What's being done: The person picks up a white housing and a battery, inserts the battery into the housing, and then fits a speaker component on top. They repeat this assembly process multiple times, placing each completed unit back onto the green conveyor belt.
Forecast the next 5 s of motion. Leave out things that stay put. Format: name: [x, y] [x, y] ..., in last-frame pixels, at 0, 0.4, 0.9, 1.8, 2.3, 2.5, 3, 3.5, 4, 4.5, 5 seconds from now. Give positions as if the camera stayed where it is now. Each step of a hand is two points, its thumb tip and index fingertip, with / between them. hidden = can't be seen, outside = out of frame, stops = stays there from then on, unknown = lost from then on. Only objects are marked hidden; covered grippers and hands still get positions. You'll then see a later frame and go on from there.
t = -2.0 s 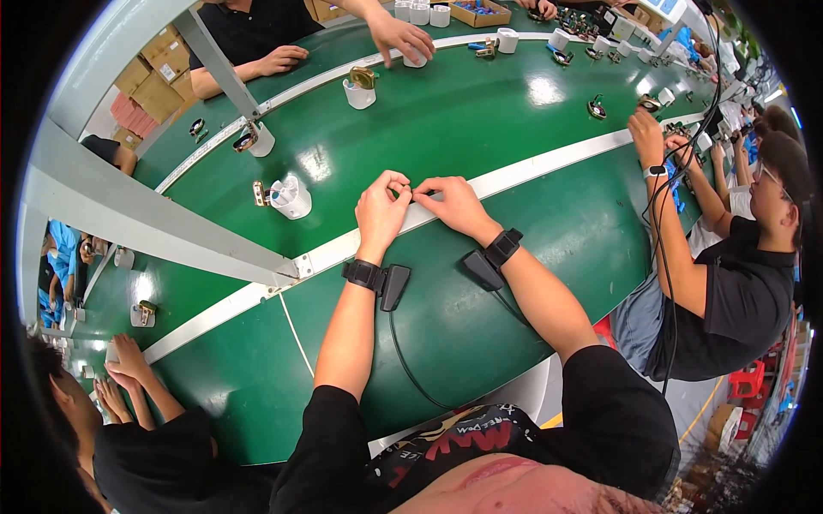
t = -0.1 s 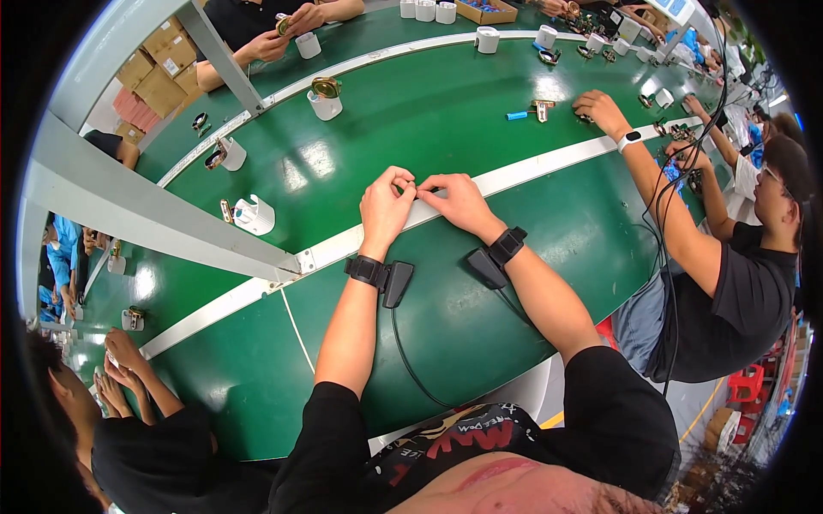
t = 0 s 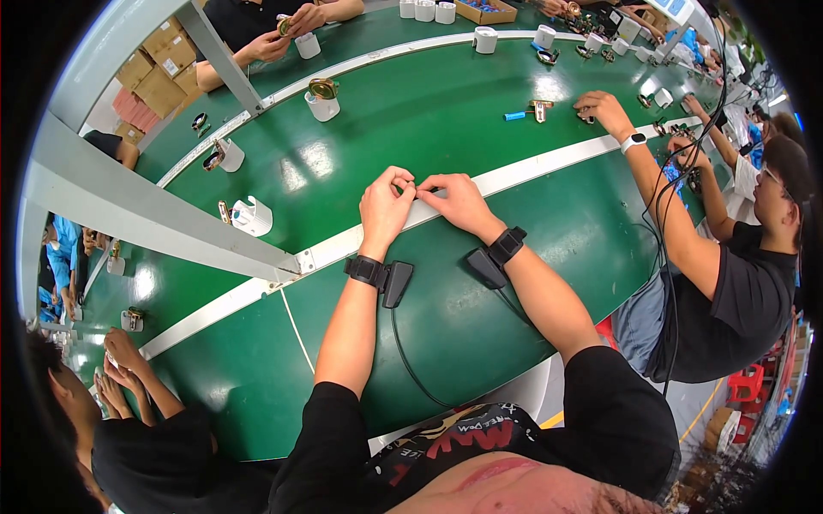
white plastic housing: [485, 40] [485, 40] [485, 40] [408, 174] [437, 186] [437, 184] [422, 183] [427, 181] [428, 182] [425, 184] [418, 177]
gold speaker component: [539, 109] [539, 109] [539, 109] [539, 109] [539, 109] [511, 111] [472, 145] [466, 147] [494, 131] [471, 120] [438, 132]
blue battery: [514, 116] [514, 116] [514, 116] [514, 116] [483, 127] [478, 131] [481, 148] [476, 146] [449, 165] [450, 168] [430, 179]
left hand: [410, 187]/[409, 180] [410, 186]/[409, 179] [416, 185]/[414, 180] [429, 187]/[396, 152] [448, 211]/[425, 165] [449, 207]/[429, 168] [441, 200]/[423, 160] [440, 203]/[425, 164] [441, 204]/[425, 161] [440, 204]/[427, 165] [440, 197]/[421, 161]
right hand: [422, 193]/[422, 190] [474, 145]/[479, 136] [483, 59]/[490, 39] [433, 179]/[432, 170] [485, 118]/[503, 129] [480, 124]/[491, 133] [489, 134]/[484, 132] [483, 138]/[466, 134] [448, 163]/[452, 145] [448, 164]/[456, 160] [442, 169]/[433, 161]

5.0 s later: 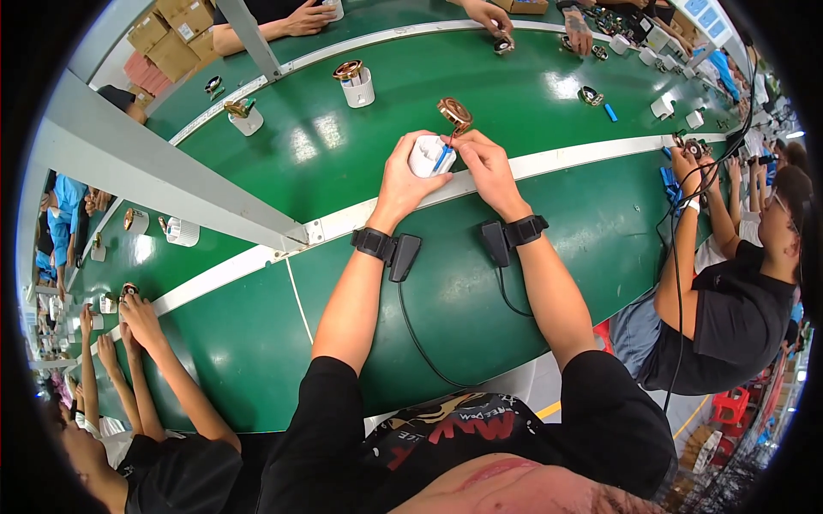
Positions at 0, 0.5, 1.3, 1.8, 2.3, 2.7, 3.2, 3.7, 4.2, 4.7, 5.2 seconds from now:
white plastic housing: [430, 155] [429, 157] [439, 158] [445, 161] [423, 140] [378, 136] [365, 144] [335, 159] [331, 159] [332, 165] [320, 176]
gold speaker component: [454, 113] [421, 125] [435, 128] [444, 134] [417, 115] [359, 117] [346, 128] [314, 145] [312, 150] [314, 151] [302, 161]
blue battery: [442, 158] [442, 148] [445, 149] [453, 156] [429, 142] [379, 136] [366, 137] [340, 148] [331, 153] [322, 159] [312, 165]
gold speaker component: [589, 95] [589, 95] [589, 95] [589, 95] [589, 95] [589, 95] [589, 95] [567, 124] [540, 132] [542, 141] [529, 156]
blue battery: [610, 112] [610, 112] [610, 112] [610, 112] [610, 112] [610, 112] [588, 117] [554, 142] [526, 162] [538, 162] [530, 174]
left hand: [450, 177]/[434, 140] [443, 161]/[427, 135] [444, 161]/[430, 145] [445, 166]/[436, 146] [431, 155]/[408, 130] [385, 144]/[347, 131] [371, 143]/[334, 144] [364, 146]/[329, 142] [369, 151]/[339, 140] [367, 150]/[346, 139] [368, 150]/[356, 141]
right hand: [455, 149]/[446, 141] [435, 197]/[439, 136] [428, 196]/[438, 145] [434, 181]/[445, 154] [441, 169]/[444, 139] [566, 133]/[566, 131] [567, 126]/[577, 113] [536, 138]/[546, 130] [500, 140]/[508, 137] [504, 137]/[505, 138] [500, 140]/[500, 141]

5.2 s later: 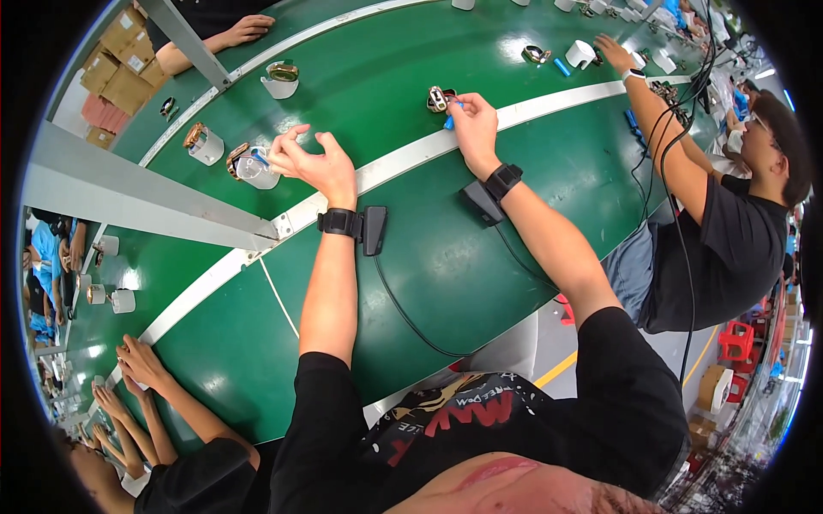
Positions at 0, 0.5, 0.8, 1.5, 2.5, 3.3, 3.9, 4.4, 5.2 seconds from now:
white plastic housing: [580, 54] [580, 54] [580, 54] [580, 54] [580, 54] [580, 54] [491, 43] [301, 85] [374, 126]
gold speaker component: [440, 99] [450, 92] [463, 76] [452, 75] [472, 67] [592, 86] [544, 43] [372, 38] [405, 73]
blue battery: [451, 120] [459, 114] [469, 100] [461, 96] [473, 97] hidden hidden [404, 72] [385, 100]
left hand: [319, 134]/[305, 129] [321, 135]/[312, 127] [322, 135]/[315, 127] [328, 131]/[330, 128] [348, 133]/[350, 131] [348, 135]/[351, 131] [353, 132]/[354, 130] [367, 122]/[357, 109] [395, 140]/[385, 108]
right hand: [452, 102]/[452, 103] [446, 103]/[447, 104] [465, 93]/[461, 95] [471, 93]/[465, 95] [460, 95]/[455, 99] [563, 79]/[566, 81] [514, 56]/[536, 61] [443, 91]/[473, 85] [434, 99]/[431, 87]

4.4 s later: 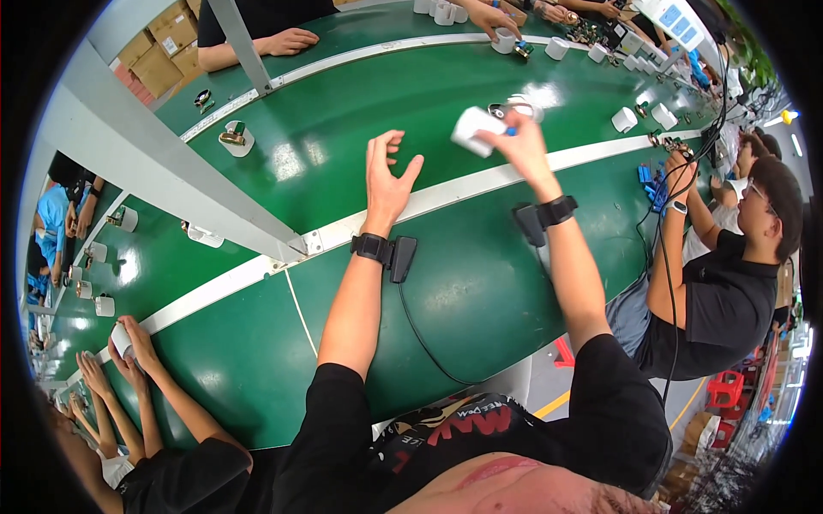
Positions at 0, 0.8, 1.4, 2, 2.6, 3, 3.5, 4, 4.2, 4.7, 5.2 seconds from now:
white plastic housing: [477, 131] [456, 165] [471, 165] [477, 157] [464, 153] [376, 145] [363, 151] [344, 156] [338, 161] [331, 168] [307, 177]
gold speaker component: [521, 108] [516, 138] [530, 145] [516, 135] [502, 147] [375, 127] [371, 131] [353, 137] [346, 141] [329, 150] [297, 164]
blue battery: [511, 131] [464, 146] [463, 147] [449, 150] [435, 143] [350, 133] [331, 150] [320, 155] [316, 158] hidden hidden
gold speaker component: [498, 112] [498, 112] [498, 112] [498, 112] [498, 112] [498, 112] [440, 130] [471, 245] stops
blue battery: [590, 130] [590, 130] [590, 130] [590, 130] [590, 130] [590, 130] [484, 148] [465, 209] stops
gold speaker component: hidden [603, 128] [603, 128] [603, 128] [603, 128] [603, 128] [603, 128] [603, 128] [603, 128] [603, 128] [638, 175]
blue battery: hidden hidden [608, 131] [608, 131] [608, 131] [608, 131] [608, 131] [608, 131] [608, 131] [565, 139] [602, 163]
left hand: [406, 153]/[399, 139] [432, 174]/[425, 142] [434, 183]/[432, 145] [426, 171]/[425, 142] [416, 164]/[410, 135] [373, 156]/[336, 135] [359, 149]/[312, 152] [344, 152]/[308, 155] [339, 155]/[305, 159] [337, 164]/[307, 159] [337, 166]/[308, 159]
right hand: [479, 134]/[507, 132] [472, 141]/[470, 129] [466, 143]/[469, 135] [439, 175]/[447, 141] [431, 183]/[439, 141] [470, 153]/[473, 131] [471, 153]/[468, 151] [508, 139]/[507, 140] [556, 140]/[558, 135] [551, 142]/[551, 138] [603, 140]/[605, 137]

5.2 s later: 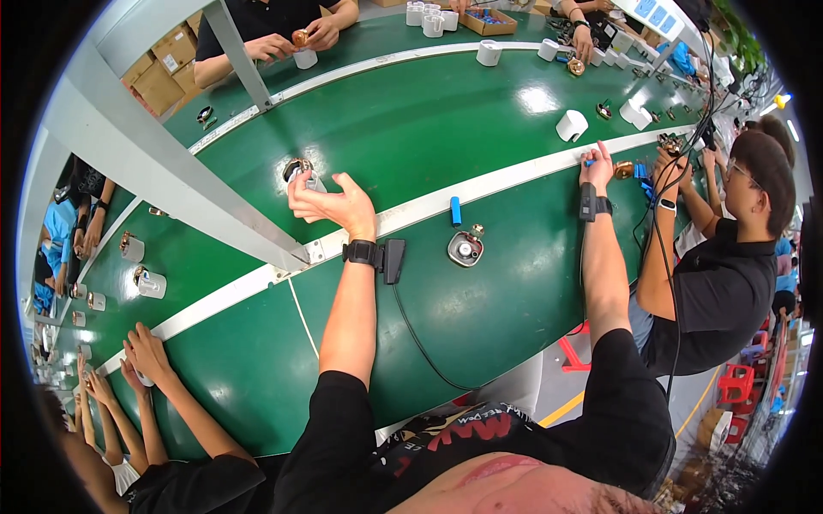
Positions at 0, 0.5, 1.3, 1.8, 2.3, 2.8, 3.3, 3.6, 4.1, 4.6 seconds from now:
white plastic housing: [306, 185] [287, 203] stops
gold speaker component: [297, 171] [282, 181] stops
white plastic housing: [571, 126] [534, 132] [434, 179] [427, 170] [434, 176] [443, 176] [434, 171] stops
gold speaker component: [624, 170] [562, 131] [487, 156] [514, 147] [509, 143] [512, 148] [485, 159] [488, 158] [487, 157] [485, 151]
blue battery: [589, 162] [550, 151] [500, 185] [502, 161] [481, 154] [489, 159] [460, 168] [468, 164] [466, 166] [464, 158]
left hand: [336, 180]/[308, 173] [348, 173]/[322, 164] [439, 192]/[427, 153] [432, 194]/[419, 153] [435, 203]/[430, 153] [444, 208]/[440, 156] [440, 199]/[428, 149] [439, 188]/[423, 148] [435, 182]/[424, 153] [430, 178]/[418, 150]
right hand: [594, 143]/[596, 140] [529, 139]/[539, 139] [477, 167]/[461, 157] [481, 159]/[479, 158] [474, 168]/[474, 163] [466, 173]/[467, 164] [444, 195]/[447, 162] [438, 204]/[447, 157] [436, 207]/[445, 164] [430, 202]/[444, 154]

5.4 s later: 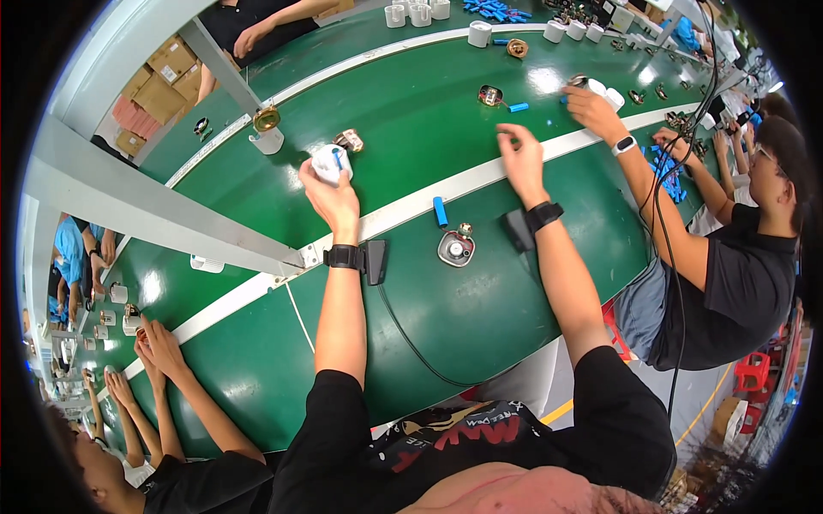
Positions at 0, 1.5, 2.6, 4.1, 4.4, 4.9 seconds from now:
white plastic housing: [331, 164] [299, 185] [277, 201] [253, 213] hidden hidden
gold speaker component: [348, 140] [311, 166] [287, 183] [251, 209] stops
blue battery: [338, 158] [307, 180] hidden hidden hidden hidden
gold speaker component: [490, 95] [490, 95] [490, 95] [490, 95] [490, 95] [460, 183]
blue battery: [518, 108] [518, 108] [518, 108] [518, 108] [518, 108] [489, 211]
white plastic housing: [594, 89] [594, 89] [473, 176] [378, 259] stops
white plastic housing: [612, 99] [612, 99] [488, 167] [352, 212] [341, 206] [354, 206]
left hand: [354, 169]/[319, 156] [330, 174]/[299, 171] [331, 178]/[301, 172] [384, 199]/[375, 155] [387, 195]/[364, 159] [404, 208]/[382, 162]
right hand: [499, 142]/[499, 128] [571, 128]/[585, 109] [489, 185]/[507, 142] [403, 189]/[410, 179] [501, 177]/[501, 161] [503, 190]/[496, 188]

